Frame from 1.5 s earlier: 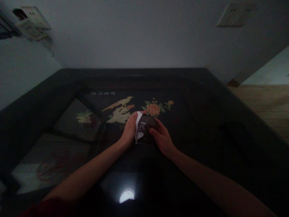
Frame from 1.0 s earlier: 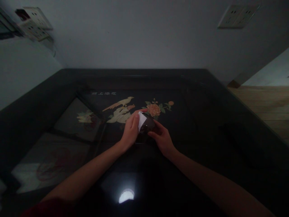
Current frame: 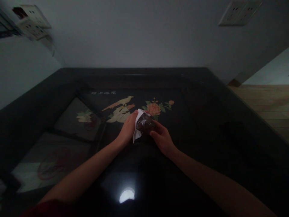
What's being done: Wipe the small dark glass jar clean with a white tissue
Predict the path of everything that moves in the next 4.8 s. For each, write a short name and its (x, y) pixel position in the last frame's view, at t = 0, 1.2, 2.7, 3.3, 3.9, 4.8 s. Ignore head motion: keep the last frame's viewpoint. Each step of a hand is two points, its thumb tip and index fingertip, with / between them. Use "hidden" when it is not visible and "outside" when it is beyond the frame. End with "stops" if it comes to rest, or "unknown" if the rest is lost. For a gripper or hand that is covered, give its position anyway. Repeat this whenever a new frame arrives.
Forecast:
small dark glass jar: (146, 125) (147, 128) (148, 128) (155, 125) (152, 129) (149, 129)
white tissue: (138, 122) (142, 121) (143, 123) (151, 129) (146, 125) (142, 122)
left hand: (138, 109)/(148, 113) (139, 113)/(148, 115) (140, 113)/(148, 113) (148, 125)/(155, 121) (144, 117)/(152, 117) (138, 112)/(148, 114)

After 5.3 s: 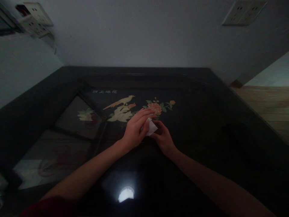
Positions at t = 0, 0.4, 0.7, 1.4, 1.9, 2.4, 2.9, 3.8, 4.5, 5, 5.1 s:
small dark glass jar: (156, 127) (154, 129) (155, 128) (147, 127) (151, 129) (145, 129) (155, 128) (154, 129) (144, 127) stops
white tissue: (151, 127) (147, 125) (150, 129) (142, 119) (146, 124) (139, 119) (150, 129) (149, 126) (137, 120) stops
left hand: (148, 122)/(157, 118) (144, 119)/(153, 117) (150, 127)/(157, 122) (140, 111)/(150, 114) (145, 114)/(152, 119) (140, 111)/(148, 117) (148, 125)/(155, 123) (147, 121)/(153, 120) (140, 112)/(147, 115) (138, 113)/(143, 111) (138, 113)/(140, 109)

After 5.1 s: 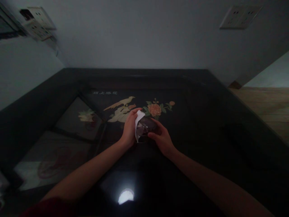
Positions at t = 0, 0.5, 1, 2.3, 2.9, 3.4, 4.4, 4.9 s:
small dark glass jar: (146, 127) (150, 127) (155, 126) (162, 125) (162, 126) (163, 133) (163, 128) (163, 129)
white tissue: (139, 120) (145, 122) (151, 121) (157, 125) (156, 121) (157, 123) (154, 122) (154, 120)
left hand: (138, 114)/(141, 110) (145, 115)/(146, 117) (156, 131)/(157, 118) (155, 135)/(157, 123) (154, 130)/(158, 120) (159, 135)/(167, 123) (156, 134)/(157, 123) (158, 133)/(162, 122)
right hand: (147, 134)/(149, 120) (152, 130)/(152, 119) (162, 122)/(157, 118) (169, 118)/(157, 120) (167, 118)/(156, 120) (164, 120)/(154, 122) stops

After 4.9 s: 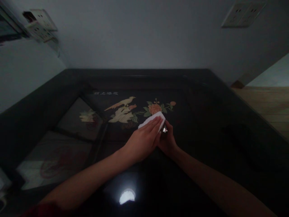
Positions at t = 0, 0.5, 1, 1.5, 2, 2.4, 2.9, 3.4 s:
white tissue: (155, 120) (160, 125) (155, 125) (154, 120) (155, 121) (158, 125) stops
left hand: (160, 133)/(163, 122) (162, 143)/(166, 129) (155, 136)/(157, 126) (157, 132)/(160, 122) (158, 135)/(162, 124) (159, 138)/(162, 126) (163, 143)/(168, 129) (158, 139)/(161, 127)

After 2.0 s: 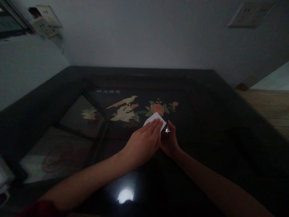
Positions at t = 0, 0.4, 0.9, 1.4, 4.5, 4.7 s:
small dark glass jar: (166, 130) (166, 136) (167, 132) (168, 128) (163, 134) hidden
white tissue: (157, 121) (159, 125) (161, 127) (159, 127) (160, 123) (161, 123)
left hand: (159, 136)/(163, 125) (160, 139)/(164, 127) (164, 144)/(170, 129) (160, 140)/(163, 128) (159, 132)/(167, 123) (157, 130)/(163, 121)

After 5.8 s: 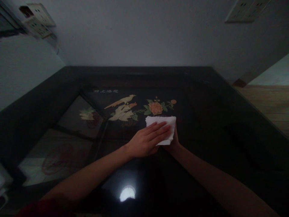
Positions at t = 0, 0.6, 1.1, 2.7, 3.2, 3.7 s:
small dark glass jar: hidden hidden (164, 123) hidden (161, 129) hidden
white tissue: (162, 129) (159, 125) (155, 119) (159, 125) (156, 118) (161, 128)
left hand: (160, 145)/(171, 132) (157, 139)/(167, 125) (155, 131)/(156, 114) (161, 137)/(172, 125) (156, 124)/(162, 116) (161, 142)/(173, 131)

